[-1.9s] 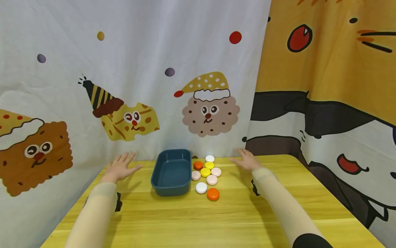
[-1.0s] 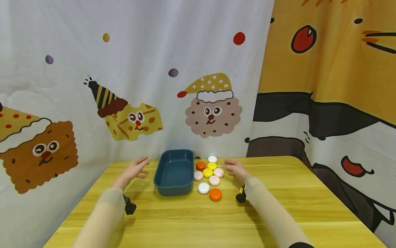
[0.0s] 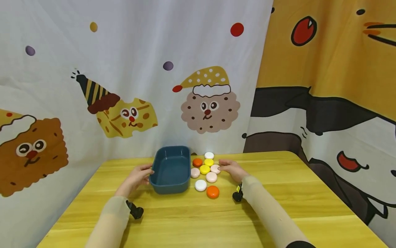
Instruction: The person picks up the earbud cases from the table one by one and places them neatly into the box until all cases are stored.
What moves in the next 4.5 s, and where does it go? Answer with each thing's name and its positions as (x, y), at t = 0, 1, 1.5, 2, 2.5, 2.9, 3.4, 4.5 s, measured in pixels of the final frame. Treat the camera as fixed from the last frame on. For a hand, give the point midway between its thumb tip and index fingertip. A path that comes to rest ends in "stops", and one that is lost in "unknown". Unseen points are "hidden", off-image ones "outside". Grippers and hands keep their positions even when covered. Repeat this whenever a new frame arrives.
pale pink round earbud case: (215, 169) (215, 169) (215, 169) (215, 169) (215, 169) (216, 168) (217, 165) (217, 154)
right hand: (220, 165) (219, 166) (217, 169) (215, 171) (214, 171) (216, 169) (217, 166) (217, 155)

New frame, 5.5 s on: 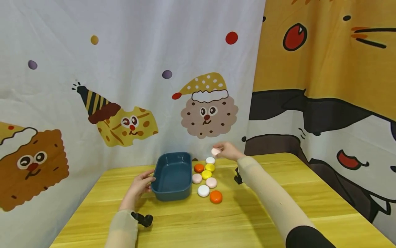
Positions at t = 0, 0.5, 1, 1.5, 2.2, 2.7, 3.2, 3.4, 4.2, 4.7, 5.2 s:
pale pink round earbud case: (216, 152) (215, 151) (208, 151) (202, 150) (194, 152) (187, 156) (183, 157) (181, 156) (176, 155) (173, 155) (172, 155)
right hand: (215, 152) (214, 152) (207, 152) (201, 152) (193, 153) (185, 156) (182, 157) (180, 157) (175, 156) stops

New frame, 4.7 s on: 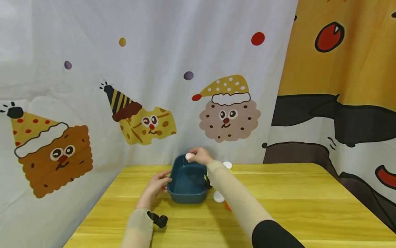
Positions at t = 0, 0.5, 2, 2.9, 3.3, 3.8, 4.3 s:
pale pink round earbud case: (190, 156) (189, 157) (199, 167) stops
right hand: (189, 157) (188, 158) (188, 158) (197, 150) (210, 151) (219, 159) (225, 176)

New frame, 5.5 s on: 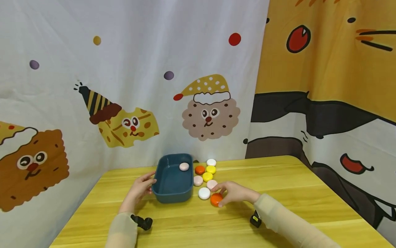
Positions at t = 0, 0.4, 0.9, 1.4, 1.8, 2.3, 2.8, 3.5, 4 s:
orange round earbud case: (217, 200) (217, 200) (217, 200) (217, 200) (216, 199) (216, 196) (215, 191) (212, 181) (211, 178)
right hand: (215, 200) (215, 203) (216, 204) (216, 203) (216, 202) (215, 198) (214, 193) (211, 183) (210, 180)

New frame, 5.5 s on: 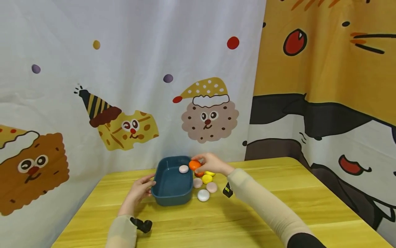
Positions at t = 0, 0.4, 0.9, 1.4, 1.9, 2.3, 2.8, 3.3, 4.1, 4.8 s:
orange round earbud case: (195, 165) (191, 163) (186, 161) (182, 160) (179, 159) (178, 158) (174, 158) (173, 157) (173, 156) (169, 166)
right hand: (194, 167) (189, 165) (184, 162) (181, 161) (178, 159) (177, 159) (173, 159) stops

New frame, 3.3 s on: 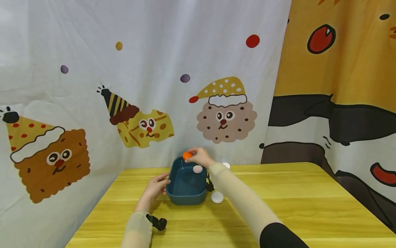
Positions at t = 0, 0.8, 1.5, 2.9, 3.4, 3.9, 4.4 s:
orange round earbud case: (187, 156) (187, 156) (183, 166) (183, 170) stops
right hand: (187, 157) (186, 157) (186, 157) (190, 155) (204, 160) (219, 170) (225, 181)

